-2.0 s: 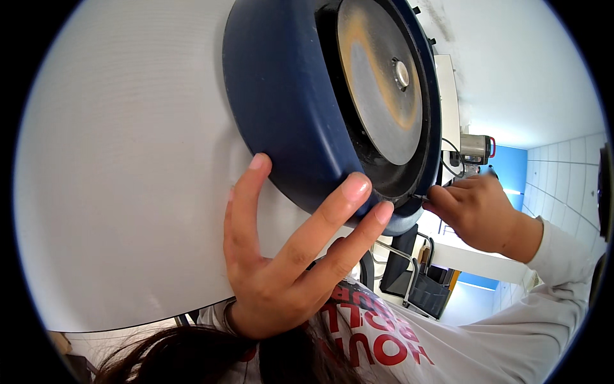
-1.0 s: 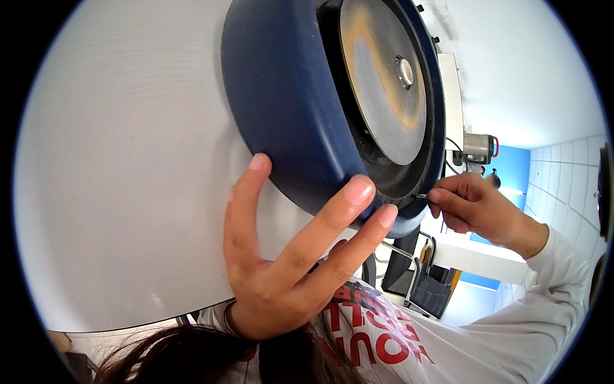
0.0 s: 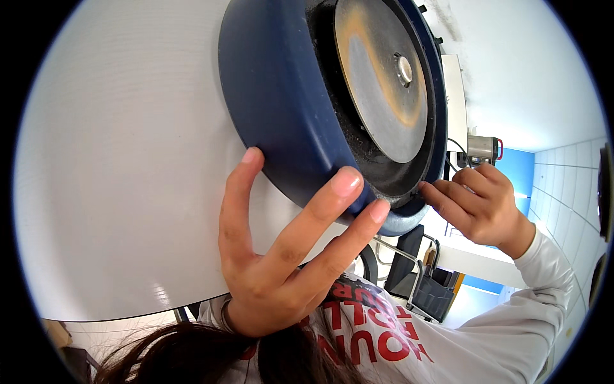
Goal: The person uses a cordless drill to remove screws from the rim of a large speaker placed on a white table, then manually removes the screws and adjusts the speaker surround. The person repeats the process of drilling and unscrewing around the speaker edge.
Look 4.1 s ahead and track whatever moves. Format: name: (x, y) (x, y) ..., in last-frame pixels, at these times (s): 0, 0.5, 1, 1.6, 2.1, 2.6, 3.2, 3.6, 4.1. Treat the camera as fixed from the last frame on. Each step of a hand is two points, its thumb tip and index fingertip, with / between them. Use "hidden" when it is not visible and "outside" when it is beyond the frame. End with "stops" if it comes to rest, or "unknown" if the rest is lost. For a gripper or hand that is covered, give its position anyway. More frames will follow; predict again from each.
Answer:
metal screwdriver bit: (419, 195) (428, 198) (424, 196) (430, 190) (426, 186) (428, 181) (430, 180) (428, 177) hidden
left hand: (323, 236)/(362, 210) (324, 234)/(367, 211) (317, 232)/(365, 208) (324, 224)/(371, 194) (333, 220)/(371, 190) (322, 221)/(360, 182) (364, 232)/(397, 215) (399, 200)/(406, 188) (394, 193)/(393, 184)
right hand: (444, 199)/(436, 186) (438, 198)/(443, 210) (433, 198)/(443, 224) (435, 200)/(446, 199) (439, 193)/(438, 185) (436, 187)/(432, 176) (419, 184)/(429, 176) (419, 183)/(429, 173) (420, 194)/(443, 176)

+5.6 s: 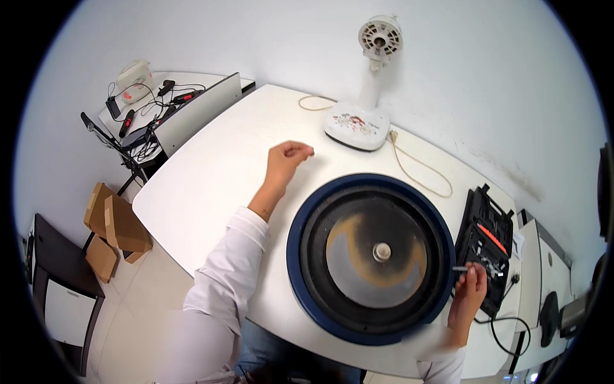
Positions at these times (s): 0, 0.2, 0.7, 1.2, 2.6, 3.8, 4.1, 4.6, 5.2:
metal screwdriver bit: (460, 269) (463, 272) hidden hidden (445, 228) (444, 231) (445, 229) (440, 231) (446, 228)
left hand: (311, 149)/(310, 150) (312, 160)/(307, 160) (317, 145)/(313, 145) (298, 133)/(300, 129) outside outside outside outside outside
right hand: (474, 268)/(473, 263) (474, 273)/(472, 267) (485, 279)/(481, 273) (487, 279)/(486, 269) (452, 222)/(453, 219) (447, 231)/(451, 225) (447, 230)/(448, 224) (446, 233)/(443, 223) (445, 230)/(447, 226)

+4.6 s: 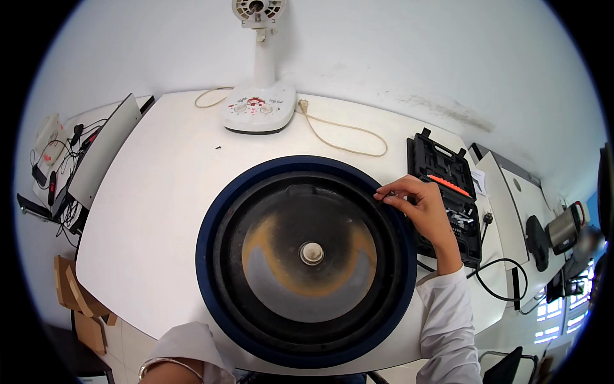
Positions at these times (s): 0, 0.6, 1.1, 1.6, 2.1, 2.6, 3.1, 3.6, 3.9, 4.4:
right hand: (390, 200)/(382, 190) (387, 197)/(389, 192) (385, 193)/(390, 189) (386, 188)/(394, 186) (387, 192)/(388, 186) (389, 191)/(382, 182) (384, 192)/(380, 177) (387, 190)/(392, 184) (389, 191)/(388, 182) (391, 188)/(384, 182)

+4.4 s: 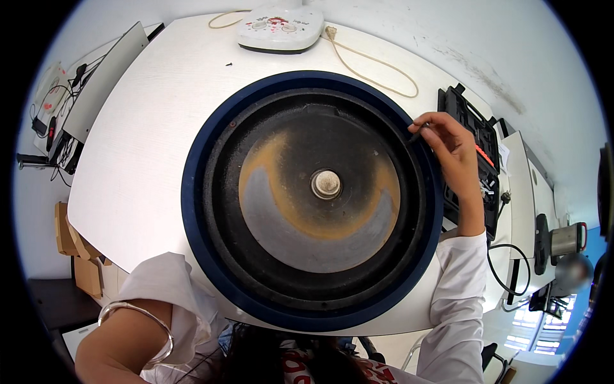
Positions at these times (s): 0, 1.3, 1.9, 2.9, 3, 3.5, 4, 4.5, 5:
right hand: (425, 130)/(417, 122) (422, 130)/(422, 122) (421, 130)/(421, 121) (420, 131)/(423, 122) (420, 131)/(421, 121) (424, 133)/(409, 114) (428, 130)/(428, 124) (423, 131)/(421, 114) (426, 130)/(436, 126)

